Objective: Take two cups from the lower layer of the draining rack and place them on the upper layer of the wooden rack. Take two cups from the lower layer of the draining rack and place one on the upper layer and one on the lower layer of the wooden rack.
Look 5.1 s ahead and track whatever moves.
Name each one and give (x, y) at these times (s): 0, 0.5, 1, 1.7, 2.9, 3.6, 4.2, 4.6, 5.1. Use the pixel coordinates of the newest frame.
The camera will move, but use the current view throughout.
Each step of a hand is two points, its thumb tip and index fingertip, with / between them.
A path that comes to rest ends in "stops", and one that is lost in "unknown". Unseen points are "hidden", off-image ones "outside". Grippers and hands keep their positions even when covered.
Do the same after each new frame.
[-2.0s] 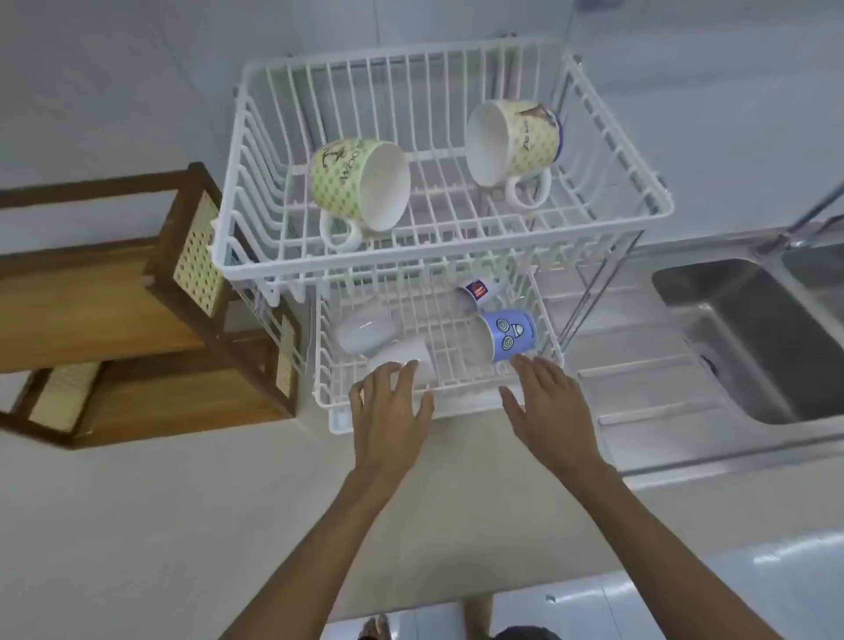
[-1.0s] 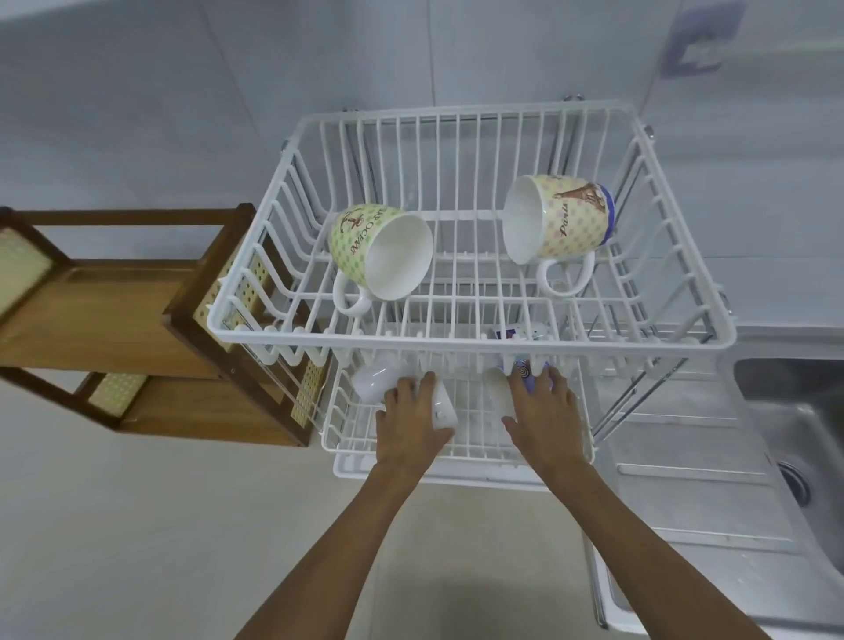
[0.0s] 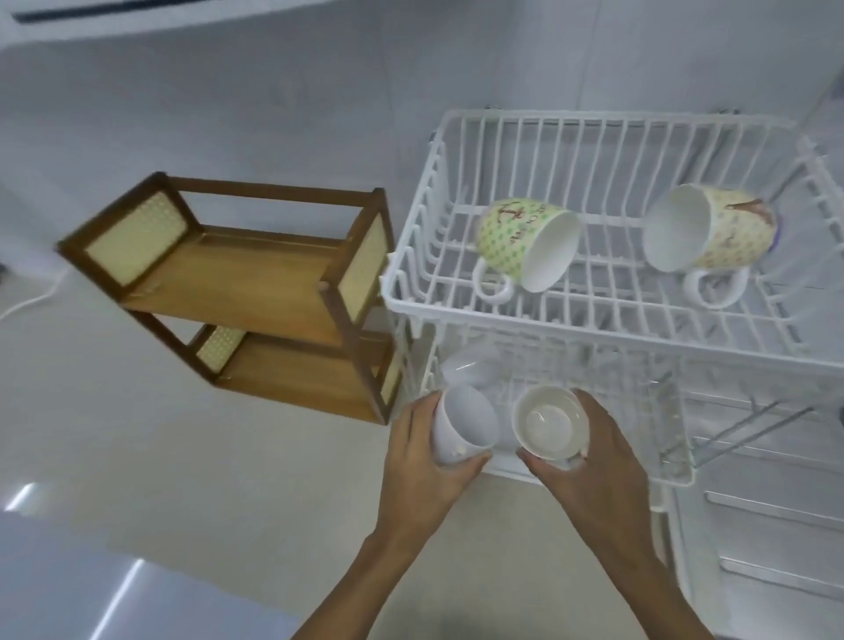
white mug with yellow logo: (463, 424) (224, 411) (141, 239) (189, 237) stops
blue cartoon face mug: (551, 426) (299, 474) (197, 260) (251, 252) stops
plain white mug: (472, 368) (472, 368) (472, 368) (472, 368) (472, 368) (472, 368) (465, 384) (458, 399) (447, 423)
small white cup with red and blue print: (606, 350) (606, 350) (606, 350) (606, 350) (606, 350) (606, 350) (592, 370) (581, 387) (564, 411)
left hand: (492, 456)/(445, 394) (246, 440)/(198, 384) (148, 255)/(105, 214) (185, 241)/(161, 211) (341, 401)/(324, 360) (511, 395)/(494, 357) unknown
right hand: (517, 458)/(572, 394) (252, 521)/(314, 440) (142, 280)/(211, 228) (211, 257)/(266, 209) (381, 421)/(391, 377) (593, 409)/(605, 374) unknown

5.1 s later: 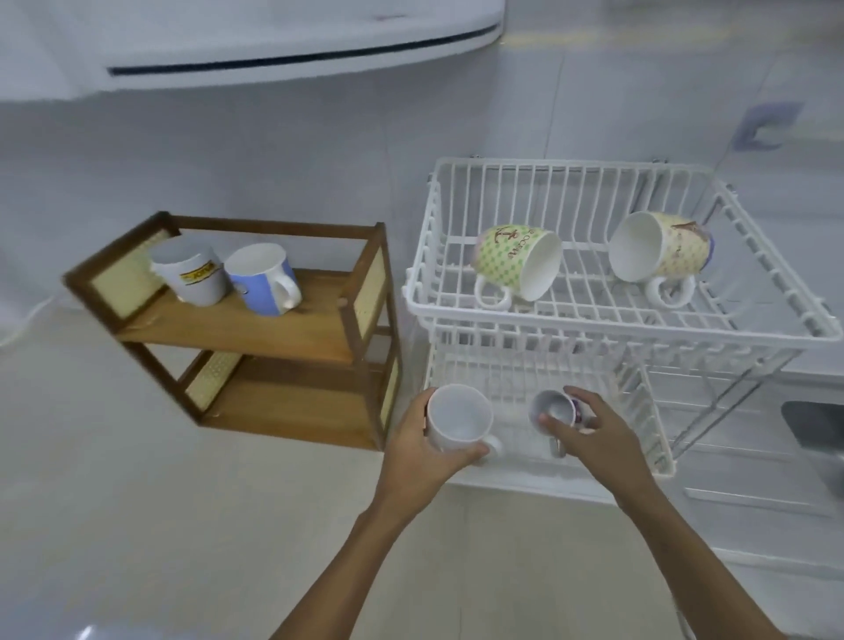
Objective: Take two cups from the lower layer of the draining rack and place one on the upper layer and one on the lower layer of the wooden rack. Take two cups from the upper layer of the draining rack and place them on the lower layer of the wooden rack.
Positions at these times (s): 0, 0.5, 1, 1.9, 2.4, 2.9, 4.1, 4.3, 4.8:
plain white mug: (460, 422) (258, 348) (309, 285) (326, 278) stops
small white cup with red and blue print: (557, 414) (392, 452) (339, 431) (339, 399) (353, 395) (348, 395) (349, 403) stops
green dotted anchor mug: (518, 260) (518, 260) (518, 260) (518, 260) (518, 260) (518, 260) (518, 260) (518, 260) (538, 257)
left hand: (492, 449)/(449, 390) (284, 368)/(246, 316) (325, 311)/(295, 249) (335, 289)/(315, 246) (333, 284)/(314, 247) (326, 291)/(309, 252) (582, 371)/(542, 307) (564, 302)/(518, 246) (550, 310)/(565, 220)
right hand: (539, 417)/(559, 386) (370, 453)/(388, 433) (316, 423)/(338, 414) (328, 394)/(343, 390) (349, 384)/(358, 390) (323, 390)/(358, 397) (630, 413)/(661, 362) (697, 338)/(725, 296) (656, 289)/(682, 221)

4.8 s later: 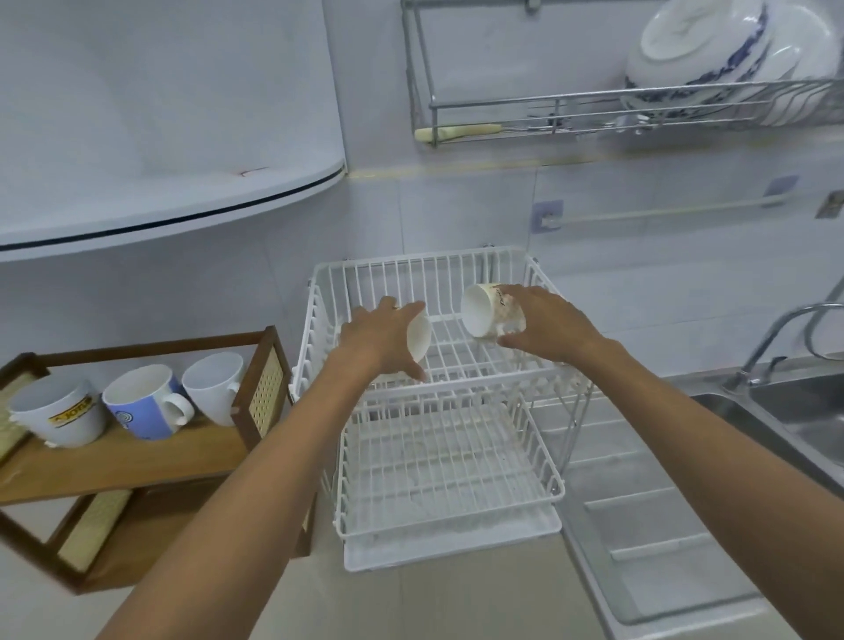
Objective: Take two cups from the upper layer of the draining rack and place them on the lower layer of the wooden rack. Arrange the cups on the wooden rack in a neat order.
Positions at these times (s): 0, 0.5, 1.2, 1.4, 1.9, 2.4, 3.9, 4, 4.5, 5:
green dotted anchor mug: (406, 335) (389, 341) (399, 323) (395, 318) (215, 306) outside (131, 529) (130, 529) (125, 528) (124, 528)
cream Eiffel Tower mug: (492, 311) (475, 304) (477, 303) (478, 300) (371, 284) (141, 548) (190, 521) stops
left hand: (422, 378)/(420, 304) (393, 385)/(380, 311) (391, 327)/(380, 356) (377, 309)/(373, 332) (134, 325)/(164, 350) outside (88, 550)/(99, 559) (89, 549)/(99, 558) (70, 561)/(87, 559) (64, 578)/(85, 563)
right hand: (496, 345)/(502, 292) (489, 325)/(492, 278) (488, 296)/(506, 298) (501, 277)/(515, 301) (409, 262)/(416, 296) (164, 527)/(175, 558) (216, 522)/(208, 531) (221, 519)/(215, 525) (166, 576)/(176, 557) (118, 558)/(136, 526)

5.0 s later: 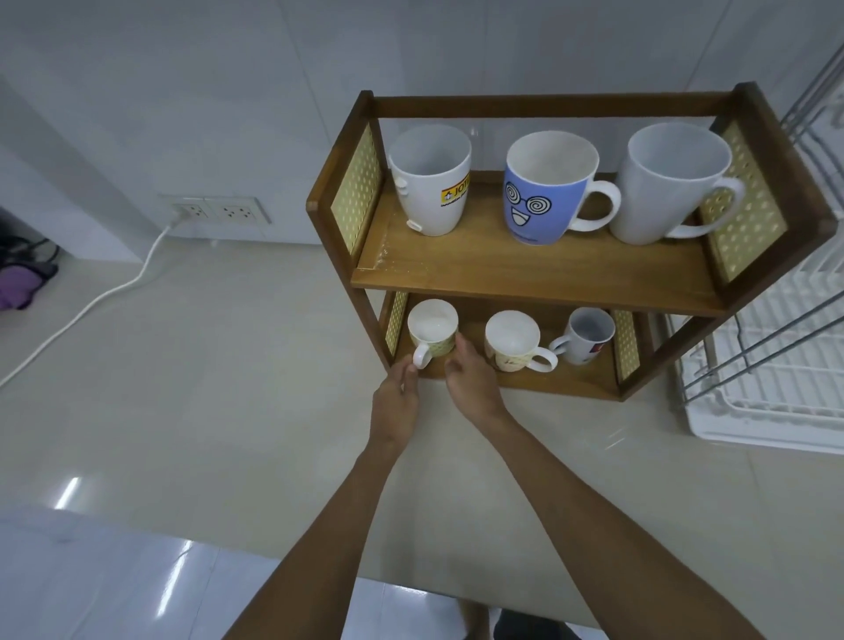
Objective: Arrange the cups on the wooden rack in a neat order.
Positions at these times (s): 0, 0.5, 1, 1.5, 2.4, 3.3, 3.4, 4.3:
left hand: (410, 366)/(414, 355) (416, 374)/(416, 356) (496, 374)/(481, 351) (508, 348)/(501, 327) (551, 368)/(550, 327) (586, 388)/(585, 352) (584, 390)/(583, 354) (598, 394)/(596, 361)
right hand: (453, 360)/(454, 330) (454, 360)/(450, 324) (561, 381)/(552, 361) (541, 402)/(535, 366) (595, 394)/(595, 352) (601, 356)/(602, 324) (602, 350)/(603, 323) (612, 350)/(607, 335)

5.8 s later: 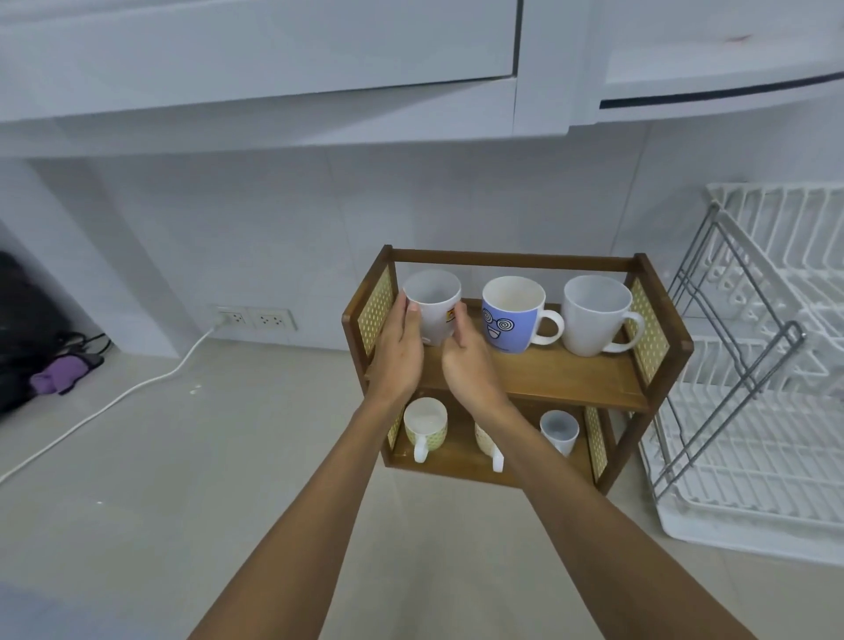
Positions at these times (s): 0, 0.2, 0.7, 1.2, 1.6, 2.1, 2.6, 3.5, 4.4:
blue cartoon face mug: (513, 313) (513, 313) (513, 313) (513, 313) (511, 309) (524, 311) stops
left hand: (412, 302)/(414, 284) (414, 313)/(415, 292) (418, 319)/(423, 300) (515, 327)/(490, 306) (509, 315)/(490, 296) (495, 294)/(501, 291) (497, 294)/(498, 288) (616, 318)/(585, 291) (589, 299)/(583, 287)
right hand: (445, 335)/(456, 296) (448, 332)/(459, 297) (457, 340)/(465, 303) (573, 346)/(582, 306) (557, 355)/(558, 315) (547, 377)/(549, 329) (540, 380)/(543, 328) (619, 356)/(648, 309) (616, 392)/(631, 333)

